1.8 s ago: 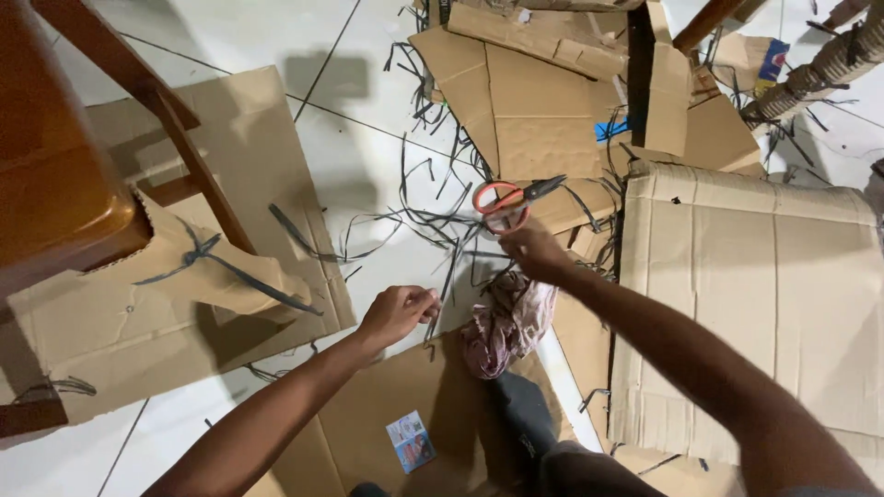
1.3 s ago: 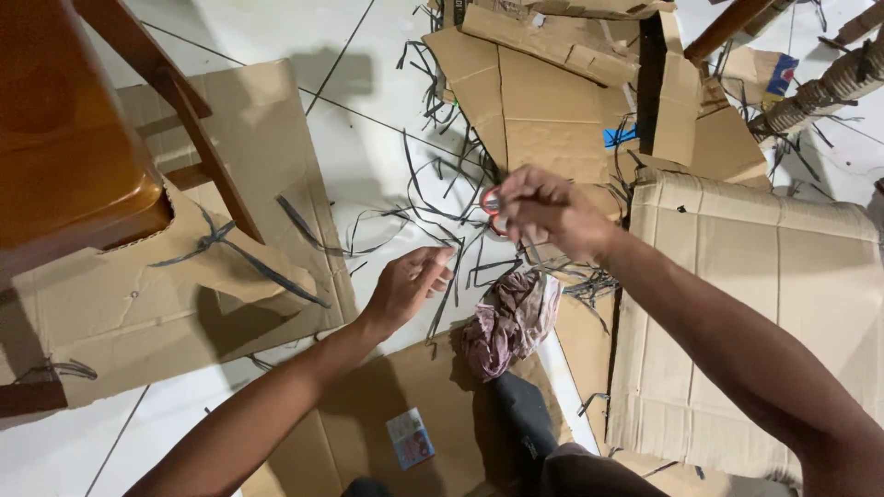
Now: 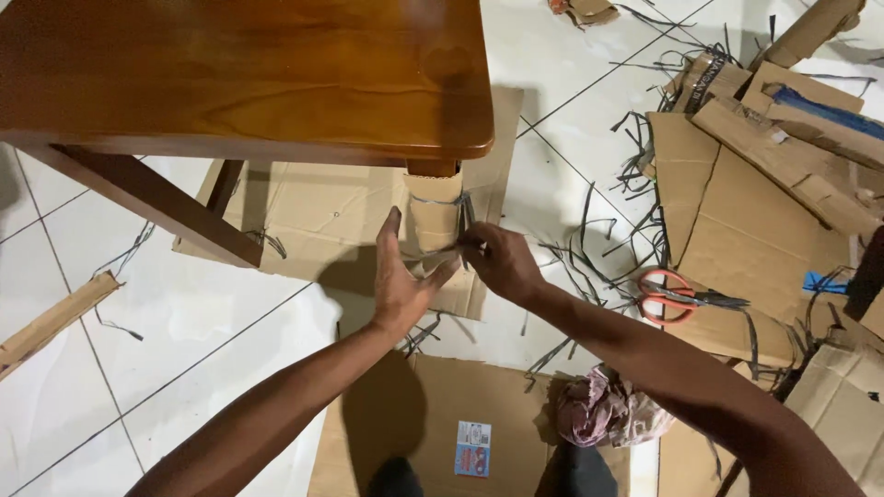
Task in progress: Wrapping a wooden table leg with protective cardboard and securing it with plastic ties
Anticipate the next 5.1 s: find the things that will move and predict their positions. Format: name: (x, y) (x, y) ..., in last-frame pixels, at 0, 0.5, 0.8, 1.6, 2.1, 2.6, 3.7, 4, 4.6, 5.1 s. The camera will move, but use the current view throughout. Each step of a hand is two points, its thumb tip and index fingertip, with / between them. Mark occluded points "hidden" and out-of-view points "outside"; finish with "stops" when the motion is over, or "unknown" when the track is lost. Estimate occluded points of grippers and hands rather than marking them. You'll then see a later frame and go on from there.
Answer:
dark plastic tie strip: (445, 250) (483, 254) (501, 221) (470, 224) (400, 209) (407, 212) (455, 249) (466, 255) (472, 265) (450, 254)
left hand: (455, 263)/(393, 212) (461, 245)/(430, 218) (468, 247)/(424, 212) (463, 247)/(434, 216) (461, 257)/(440, 211) (400, 206)/(406, 222) (465, 252)/(472, 265) (463, 249)/(481, 251) (476, 251)/(486, 255) (472, 266)/(476, 265)
right hand: (464, 246)/(465, 243) (491, 251)/(485, 244) (509, 195)/(507, 197) (466, 205)/(447, 201) (418, 250)/(433, 246) (429, 251)/(434, 219) (456, 247)/(471, 214) (482, 260)/(472, 261) (474, 293)/(474, 283) (449, 251)/(454, 250)

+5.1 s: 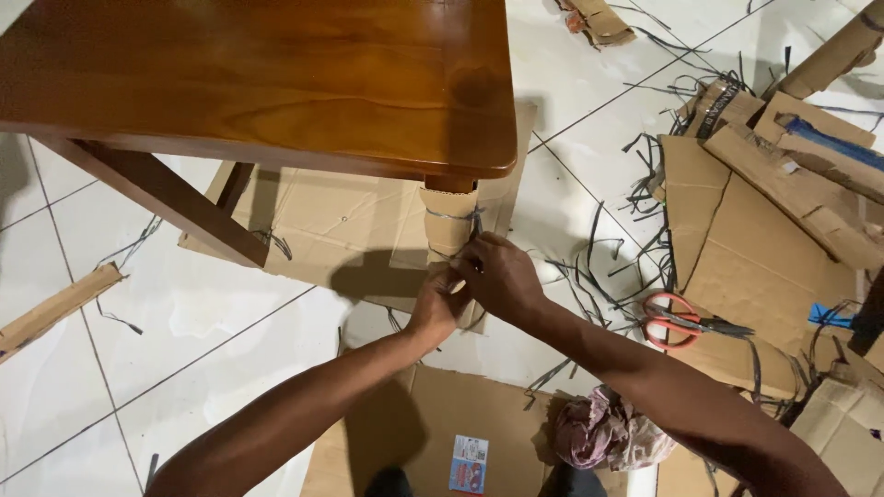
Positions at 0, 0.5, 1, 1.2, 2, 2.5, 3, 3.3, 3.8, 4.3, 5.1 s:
left hand: (479, 278)/(483, 278) (484, 286)/(487, 287) (454, 288)/(452, 297) (447, 277)/(439, 287) (440, 266)/(453, 270) (453, 269)/(452, 265) (452, 267)/(455, 254) (453, 277)/(447, 270) (458, 262)/(459, 265) (451, 266)/(453, 268) (458, 281)/(443, 268)

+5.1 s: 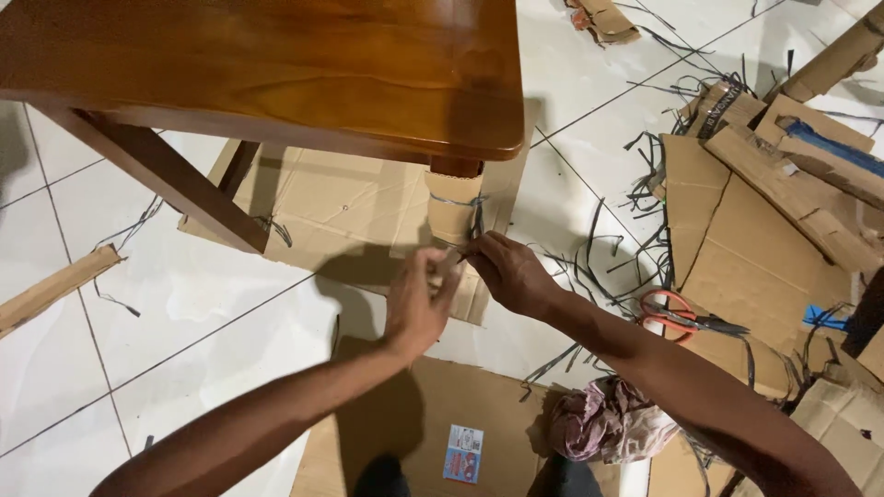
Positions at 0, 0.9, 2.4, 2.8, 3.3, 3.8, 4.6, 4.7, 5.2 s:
dark plastic tie strip: (456, 254) (466, 251) (476, 243) (483, 251) (477, 252) (492, 247) (489, 237) stops
left hand: (458, 270)/(443, 258) (439, 273)/(446, 276) (487, 284)/(483, 284) (482, 284)/(479, 285) (477, 290)/(483, 288) (496, 263)/(490, 278) (458, 256)/(472, 245) (457, 254)/(471, 246) (466, 246)/(477, 241)
right hand: (472, 256)/(468, 254) (490, 249)/(492, 250) (484, 235)/(481, 242) (488, 231)/(479, 237) (496, 246)/(488, 240) (482, 255)/(469, 245) (478, 243)/(472, 253) (479, 247)/(476, 256) (484, 242)/(490, 243)

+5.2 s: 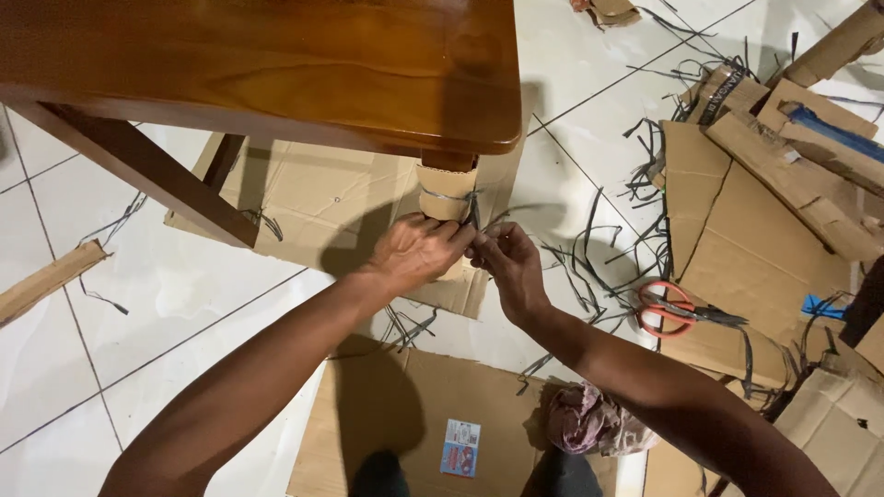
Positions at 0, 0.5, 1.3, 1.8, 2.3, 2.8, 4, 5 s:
dark plastic tie strip: (481, 231) (470, 236) (466, 236) (463, 240) (464, 239) (460, 240) stops
left hand: (458, 239)/(468, 233) (460, 235)/(466, 232) (459, 241)/(453, 246) (457, 245)/(450, 245) (450, 255)/(445, 249) (457, 252)/(457, 263) (440, 284)/(414, 242) (449, 310)/(440, 285)
right hand: (476, 234)/(483, 236) (467, 248)/(468, 240) (469, 249)/(465, 245) (469, 247)/(471, 243) (492, 237)/(484, 237) (478, 243)/(472, 241) (461, 277)/(463, 238) (584, 292)/(591, 280)

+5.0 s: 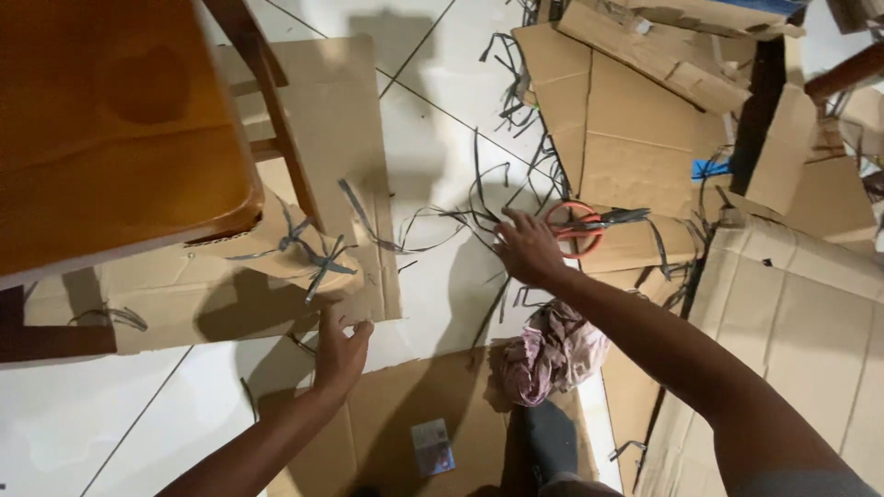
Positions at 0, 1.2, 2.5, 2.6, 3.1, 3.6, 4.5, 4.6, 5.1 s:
dark plastic tie strip: (497, 237) (433, 333) (433, 344) (435, 339) (493, 181) (444, 279) (368, 276) (364, 274) (361, 272)
left hand: (365, 329)/(348, 305) (416, 317)/(421, 318) (415, 356)/(414, 353) (413, 364)/(411, 363) (368, 430)/(359, 431) (381, 340)/(372, 339) (351, 282)/(322, 274) (356, 285)/(317, 300) (353, 293)/(315, 274)
right hand: (495, 247)/(497, 233) (465, 356)/(455, 334) (459, 314)/(450, 321) (468, 295)/(463, 298) (524, 160)/(528, 170) (429, 251)/(425, 251) (359, 291)/(359, 275) (347, 294)/(353, 268) (347, 286)/(362, 277)

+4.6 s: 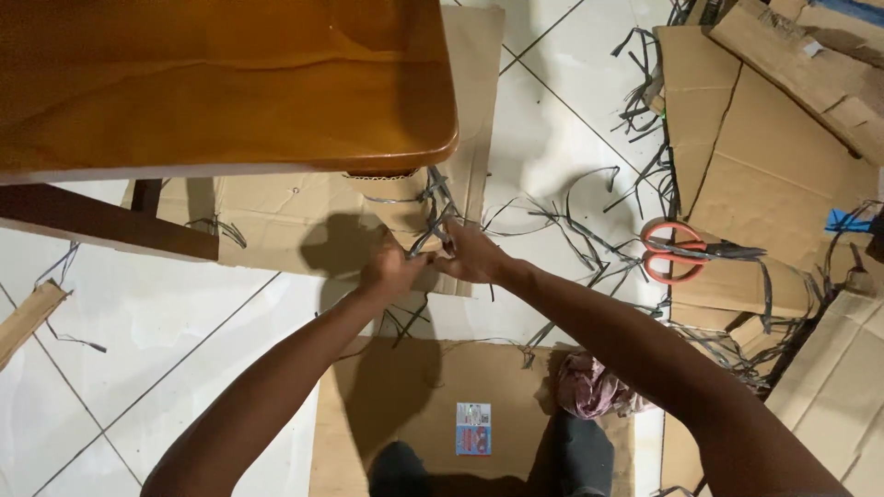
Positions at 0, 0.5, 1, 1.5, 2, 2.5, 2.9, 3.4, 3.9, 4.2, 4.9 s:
dark plastic tie strip: (450, 248) (446, 245) (442, 241) (435, 275) (440, 271) (420, 265) (425, 267) (433, 256) (440, 254) (435, 253) (440, 260)
left hand: (437, 257)/(396, 262) (434, 264)/(399, 237) (424, 254)/(412, 283) (431, 259)/(430, 285) (431, 266)/(428, 294) (436, 283)/(432, 298) (418, 274)/(418, 279) (439, 260)/(439, 273) (426, 270)/(430, 261) (427, 269)/(428, 265) (434, 275)/(433, 279)
right hand: (431, 263)/(441, 240) (433, 256)/(446, 251) (454, 246)/(452, 239) (441, 289)/(436, 296) (448, 281)/(449, 270) (423, 266)/(421, 267) (441, 274)/(441, 267) (446, 265)/(445, 268) (449, 258)/(449, 258) (446, 262)/(443, 254) (449, 265)/(449, 265)

